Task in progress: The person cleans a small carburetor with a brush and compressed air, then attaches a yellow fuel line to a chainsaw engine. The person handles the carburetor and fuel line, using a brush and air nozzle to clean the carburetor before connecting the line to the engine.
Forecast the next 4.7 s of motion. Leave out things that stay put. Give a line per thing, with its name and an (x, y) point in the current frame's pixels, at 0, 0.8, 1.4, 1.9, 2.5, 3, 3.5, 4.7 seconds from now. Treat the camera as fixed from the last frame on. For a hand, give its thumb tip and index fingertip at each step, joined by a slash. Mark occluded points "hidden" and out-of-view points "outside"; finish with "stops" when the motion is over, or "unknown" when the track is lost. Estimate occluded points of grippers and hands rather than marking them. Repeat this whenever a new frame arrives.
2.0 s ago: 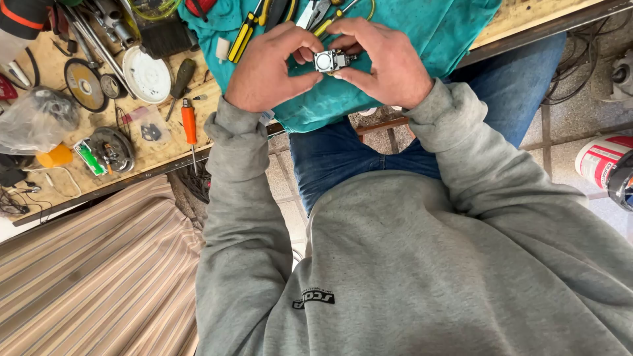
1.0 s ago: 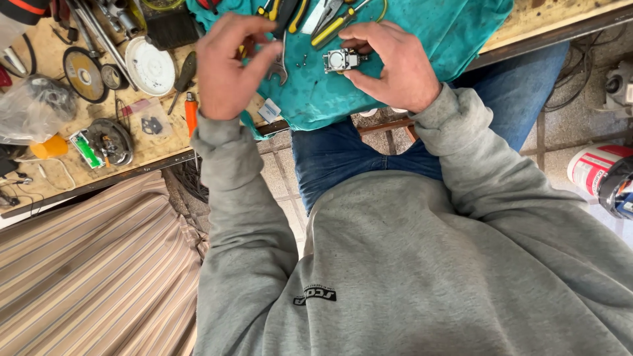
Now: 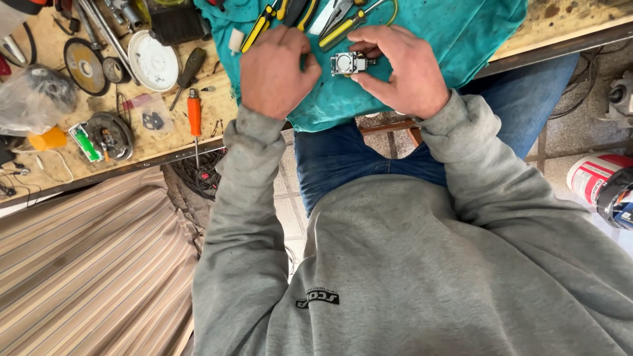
left hand: (308, 55)/(301, 50) (337, 72)/(338, 63) (339, 69)/(338, 61) (337, 68)/(337, 57) (340, 60)/(336, 56) (337, 59)/(339, 54) (331, 64)/(340, 46) (340, 60)/(329, 55)

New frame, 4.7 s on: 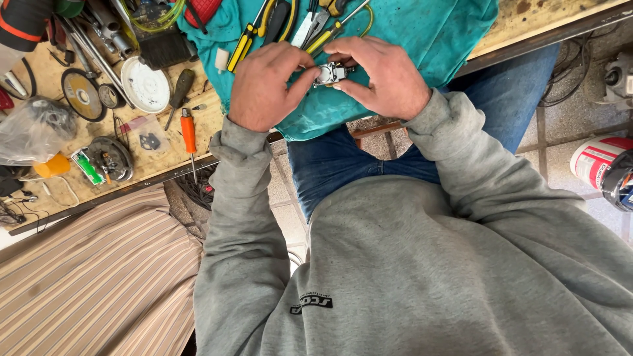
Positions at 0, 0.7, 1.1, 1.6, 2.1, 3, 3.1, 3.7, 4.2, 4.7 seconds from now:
left hand: (316, 71)/(305, 67) (285, 82)/(281, 76) (285, 78)/(279, 73) (315, 87)/(316, 78) (325, 85)/(331, 69) (328, 93)/(339, 67) (330, 92)/(343, 65) (333, 85)/(329, 75) stops

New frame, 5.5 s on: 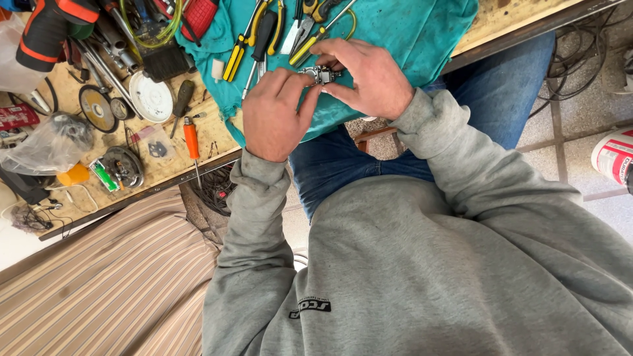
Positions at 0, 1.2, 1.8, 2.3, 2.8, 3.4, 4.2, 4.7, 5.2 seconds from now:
left hand: (317, 87)/(309, 83) (315, 88)/(313, 81) (275, 92)/(273, 83) (281, 89)/(277, 87) (302, 91)/(294, 87) (305, 90)/(295, 87) (307, 86)/(297, 81) stops
right hand: (329, 91)/(315, 50) (329, 92)/(315, 51) (327, 94)/(312, 53) (327, 94)/(314, 55) (329, 94)/(314, 55) (330, 95)/(315, 55) (323, 94)/(314, 79) stops

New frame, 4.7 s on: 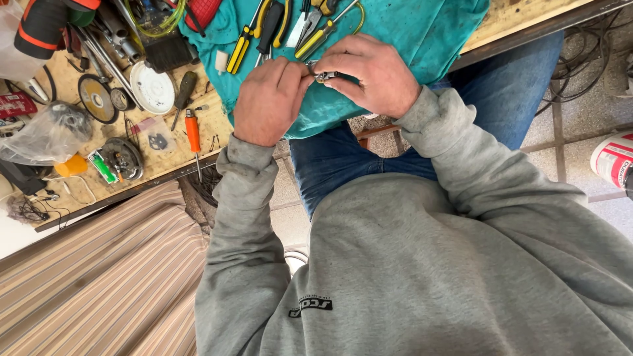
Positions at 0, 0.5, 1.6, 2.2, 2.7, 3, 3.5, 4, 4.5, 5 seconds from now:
black-handled screwdriver: (266, 41) (266, 41) (266, 41) (266, 41) (266, 41) (266, 41) (266, 41) (266, 41) (266, 41) (232, 44)
left hand: (312, 77)/(302, 71) (309, 76)/(303, 71) (305, 81)/(302, 77) (305, 83)/(303, 77) (307, 88)/(301, 76) (307, 85)/(302, 81) (304, 89)/(304, 79) (308, 85)/(302, 80) (260, 61)/(252, 41) (247, 63)/(199, 24)

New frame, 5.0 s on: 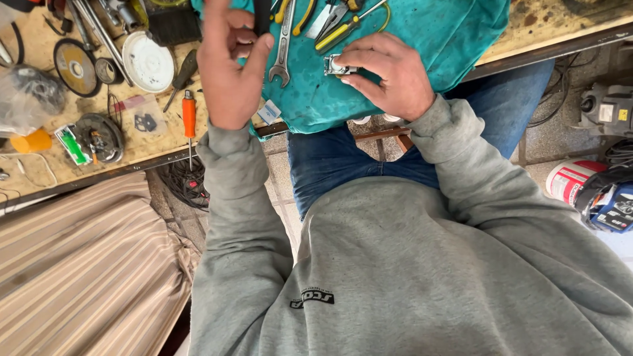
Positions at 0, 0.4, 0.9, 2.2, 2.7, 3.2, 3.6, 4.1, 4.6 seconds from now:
black-handled screwdriver: (262, 20) (275, 32) (278, 41) (301, 45) (284, 38) (285, 34) (297, 41) stops
left hand: (270, 43)/outside (296, 48)/outside (304, 51)/(233, 14) (278, 41)/(294, 21) (250, 26)/outside (237, 10)/(276, 8) (252, 35)/(289, 22) (255, 31)/(290, 19) (254, 37)/(281, 24)
right hand: (345, 81)/(337, 63) (345, 83)/(335, 49) stops

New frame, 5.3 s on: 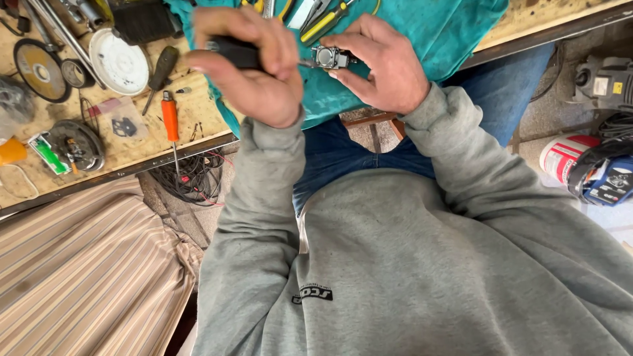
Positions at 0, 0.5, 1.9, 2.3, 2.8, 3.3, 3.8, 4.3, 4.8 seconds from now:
black-handled screwdriver: (255, 56) (271, 52) (302, 66) (328, 63) (325, 60) (299, 63) (296, 52) (295, 49) (296, 55)
left hand: (193, 69)/(247, 34) (223, 61)/(274, 32) (315, 62)/(305, 17) (314, 73)/(320, 59) (312, 69)/(314, 57) (313, 41)/(303, 33) (314, 54)/(275, 50) (299, 47)/(268, 44) (314, 52)/(269, 53)

